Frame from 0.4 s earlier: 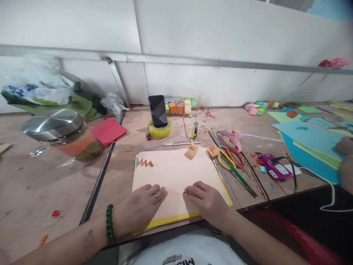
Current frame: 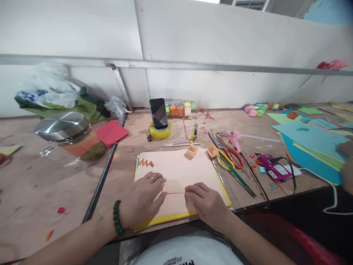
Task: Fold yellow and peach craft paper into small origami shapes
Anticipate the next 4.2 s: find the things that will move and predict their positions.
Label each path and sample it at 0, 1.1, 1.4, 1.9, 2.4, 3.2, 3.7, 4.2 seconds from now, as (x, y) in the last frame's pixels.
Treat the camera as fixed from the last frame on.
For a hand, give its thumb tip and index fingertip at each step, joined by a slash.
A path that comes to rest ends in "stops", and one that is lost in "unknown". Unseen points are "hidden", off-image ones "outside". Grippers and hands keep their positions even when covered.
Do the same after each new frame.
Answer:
left hand: (161, 192)/(164, 190) (164, 194)/(162, 205) (164, 191)/(161, 203) (164, 189)/(162, 201) (163, 190)/(162, 201) (165, 198)/(176, 195) (151, 204)/(165, 199) (176, 192)/(175, 188)
right hand: (195, 196)/(184, 198) (187, 190)/(188, 197) (189, 191)/(190, 195) (186, 189)/(190, 194) (187, 189)/(191, 193) (181, 196)/(179, 197) (198, 188)/(190, 193) (185, 200)/(182, 206)

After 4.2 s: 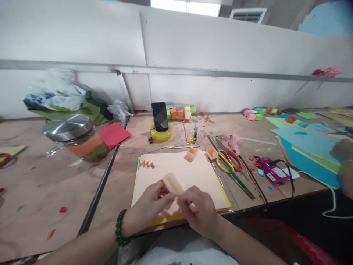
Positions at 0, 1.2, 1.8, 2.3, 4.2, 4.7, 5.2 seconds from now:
peach paper strip: (173, 185) (179, 197) (179, 194) (180, 194) (173, 197) (175, 193) (175, 192)
left hand: (176, 193)/(175, 189) (173, 204)/(168, 208) (169, 194)/(168, 205) (168, 194)/(167, 204) (162, 195)/(173, 194) (165, 191)/(166, 202) (166, 192)/(167, 199)
right hand: (185, 201)/(182, 206) (191, 191)/(188, 196) (191, 189)/(190, 194) (191, 189)/(190, 193) (180, 195)/(181, 195) (184, 189)/(181, 190) (184, 190)/(181, 190)

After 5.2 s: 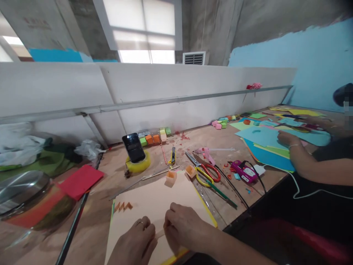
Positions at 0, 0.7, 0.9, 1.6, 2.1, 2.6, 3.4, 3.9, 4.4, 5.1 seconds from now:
peach paper strip: (160, 233) (152, 195) (142, 184) (147, 176) (141, 173) (147, 162) (126, 158) (115, 159) (131, 159) (133, 162)
left hand: (148, 237)/(151, 246) (156, 194)/(153, 205) (148, 175)/(147, 186) (150, 179)/(143, 188) (146, 169)/(143, 180) (147, 173)/(150, 178) (132, 158)/(138, 161) (121, 154)/(125, 156) (135, 160)/(139, 162) (139, 163)/(137, 171)
right hand: (169, 227)/(166, 227) (152, 178)/(154, 176) (134, 163)/(147, 167) (137, 164)/(149, 165) (133, 159)/(147, 163) (146, 146)/(161, 153) (135, 169)/(144, 167) (144, 170)/(133, 172) (134, 169)/(136, 171) (131, 173)/(143, 164)

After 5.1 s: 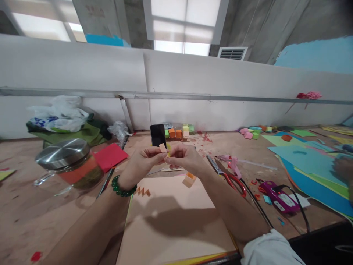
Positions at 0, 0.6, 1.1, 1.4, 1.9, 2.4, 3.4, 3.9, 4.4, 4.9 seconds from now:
right hand: (163, 162)/(172, 157) (161, 159)/(173, 154) (161, 159)/(173, 156) (161, 159)/(174, 157) (160, 160)/(175, 157) (161, 160)/(173, 156) (163, 162)/(172, 157) (164, 158)/(176, 157) (168, 155)/(172, 159) (171, 158)/(162, 160)

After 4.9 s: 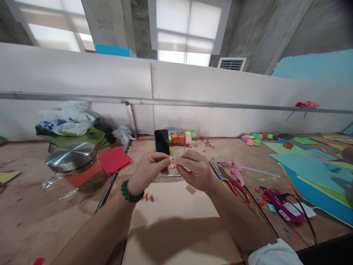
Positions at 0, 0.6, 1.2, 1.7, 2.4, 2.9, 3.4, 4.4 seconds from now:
peach paper strip: (172, 160) (172, 158) (174, 164) (175, 160) (174, 161) (173, 161) (172, 159) (162, 169)
left hand: (174, 161)/(172, 168) (176, 162)/(177, 161) (175, 163)/(176, 170) (176, 160)/(174, 168) (174, 158)/(174, 161) (180, 162)/(178, 170) (179, 161)/(177, 168) (169, 168)/(168, 176)
right hand: (178, 163)/(169, 165) (178, 165)/(168, 162) (174, 158)/(179, 164) (175, 157)/(180, 161) (177, 161)/(180, 167) (176, 159)/(174, 160) (178, 158)/(171, 161) (168, 169)/(163, 173)

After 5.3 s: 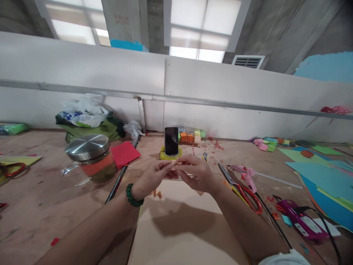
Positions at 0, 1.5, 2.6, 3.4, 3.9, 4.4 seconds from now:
peach paper strip: (174, 165) (180, 170) (173, 166) (177, 163) (178, 165) (177, 162)
left hand: (180, 165)/(178, 172) (187, 176)/(183, 181) (182, 167)/(179, 173) (184, 170)/(181, 177) (185, 170)/(180, 180) (183, 166)/(181, 176)
right hand: (180, 168)/(176, 170) (178, 167)/(186, 178) (177, 169)/(175, 164) (179, 165)/(176, 168) (181, 168)/(177, 171) (180, 170)/(176, 172)

